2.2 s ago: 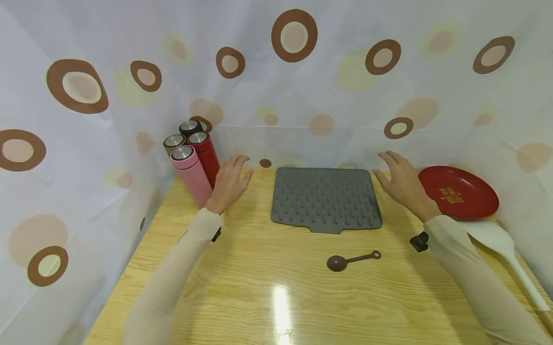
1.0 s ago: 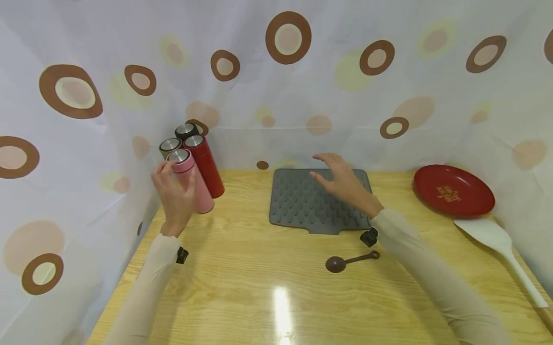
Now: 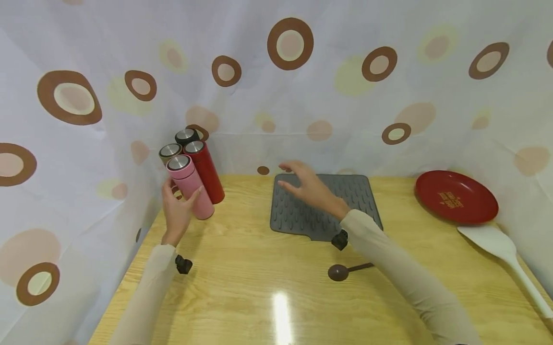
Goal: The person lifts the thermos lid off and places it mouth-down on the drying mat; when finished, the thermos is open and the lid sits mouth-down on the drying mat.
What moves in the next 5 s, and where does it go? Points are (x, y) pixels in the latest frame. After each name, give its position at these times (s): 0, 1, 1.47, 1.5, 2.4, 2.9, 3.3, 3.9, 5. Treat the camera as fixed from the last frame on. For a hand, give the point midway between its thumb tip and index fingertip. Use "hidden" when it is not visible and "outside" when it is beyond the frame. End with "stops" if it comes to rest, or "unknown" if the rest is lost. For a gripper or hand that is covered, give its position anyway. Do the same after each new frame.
pink thermos body: (194, 194) (207, 198) (232, 192) (232, 193) (247, 193) (254, 197) (258, 196) (260, 197) (263, 192)
pink thermos lid: (180, 166) (199, 172) (245, 175) (248, 177) (287, 184) (293, 184) (296, 184) (300, 186) (306, 188)
left hand: (198, 181) (215, 186) (243, 189) (245, 189) (272, 191) (278, 192) (282, 192) (287, 194) (290, 192)
right hand: (285, 175) (260, 176) (262, 172) (262, 172) (287, 178) (291, 182) (302, 162) (302, 185) (311, 180)

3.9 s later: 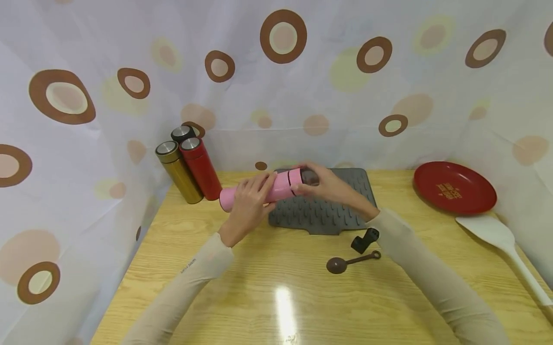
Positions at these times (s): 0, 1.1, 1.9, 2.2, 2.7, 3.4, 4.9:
pink thermos body: (256, 193) (260, 188) (263, 190) (264, 189) (266, 192) (266, 193) (219, 184)
pink thermos lid: (296, 181) (302, 183) (306, 185) (308, 187) (308, 189) (307, 188) (357, 165)
left hand: (284, 189) (287, 187) (290, 190) (292, 190) (293, 192) (290, 192) (230, 175)
right hand: (299, 181) (307, 175) (312, 172) (314, 173) (307, 185) (310, 194) (355, 164)

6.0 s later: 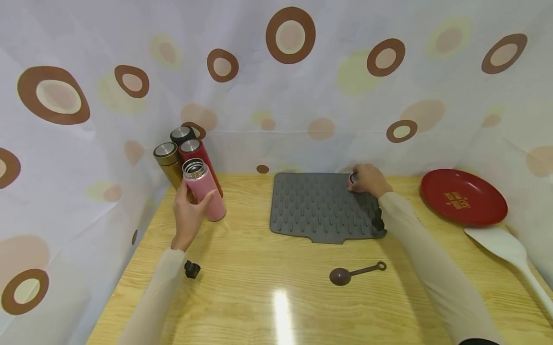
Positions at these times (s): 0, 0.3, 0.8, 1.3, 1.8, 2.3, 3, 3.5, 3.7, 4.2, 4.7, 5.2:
gold thermos body: (174, 173) (174, 173) (174, 173) (174, 173) (174, 173) (174, 173) (174, 173) (181, 181) (181, 180) (180, 180) (177, 183) (149, 158)
gold thermos lid: (166, 153) (166, 153) (166, 153) (166, 153) (166, 153) (166, 153) (166, 153) (165, 153) (165, 154) (166, 154) (162, 152) (127, 128)
left hand: (214, 183) (214, 182) (213, 182) (210, 183) (176, 178) (171, 171) (175, 164) (179, 163) (183, 167) (186, 168) (181, 163) (155, 141)

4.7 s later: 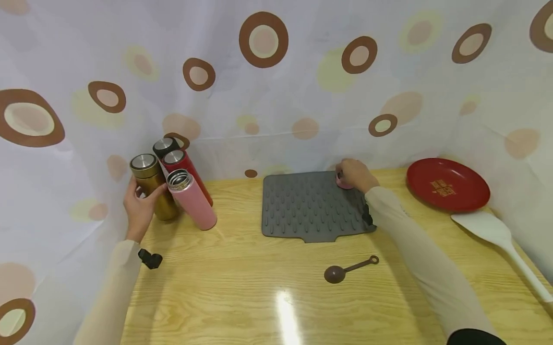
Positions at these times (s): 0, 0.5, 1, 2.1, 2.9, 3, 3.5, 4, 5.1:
gold thermos body: (159, 196) (125, 174) (117, 143) (247, 197) (263, 202) (263, 202) (269, 206) (267, 215) (259, 217)
gold thermos lid: (144, 165) (105, 144) (123, 115) (267, 176) (281, 186) (282, 186) (290, 192) (298, 201) (300, 210)
left hand: (166, 174) (135, 155) (141, 130) (264, 190) (278, 198) (278, 198) (283, 202) (289, 208) (291, 213)

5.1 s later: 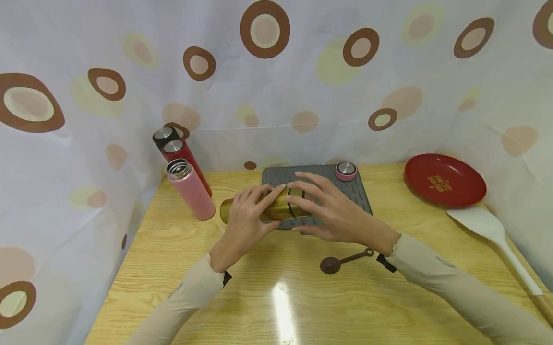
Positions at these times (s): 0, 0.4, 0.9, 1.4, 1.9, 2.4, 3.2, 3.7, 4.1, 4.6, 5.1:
right hand: (296, 214) (300, 204) (306, 198) (302, 206) (293, 214) (297, 206) (294, 211) (305, 220) (307, 223) (292, 220) (299, 206)

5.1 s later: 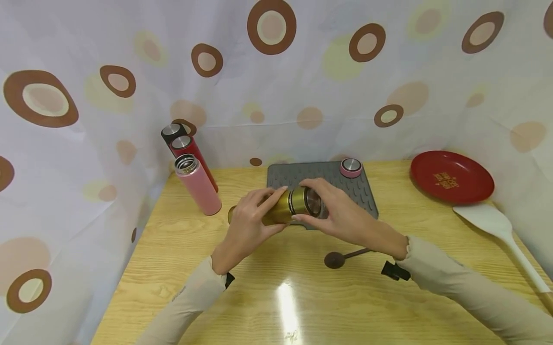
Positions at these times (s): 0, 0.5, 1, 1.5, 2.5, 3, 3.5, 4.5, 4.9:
gold thermos body: (264, 209) (259, 205) (246, 199) (231, 196) (164, 183) (165, 185) (174, 184) stops
gold thermos lid: (308, 201) (342, 171) (357, 167) (357, 178) (353, 186) stops
left hand: (293, 206) (276, 203) (261, 197) (241, 185) (167, 170) (169, 174) (180, 173) (177, 171) (165, 146)
right hand: (304, 201) (340, 180) (354, 168) (354, 179) (353, 185) stops

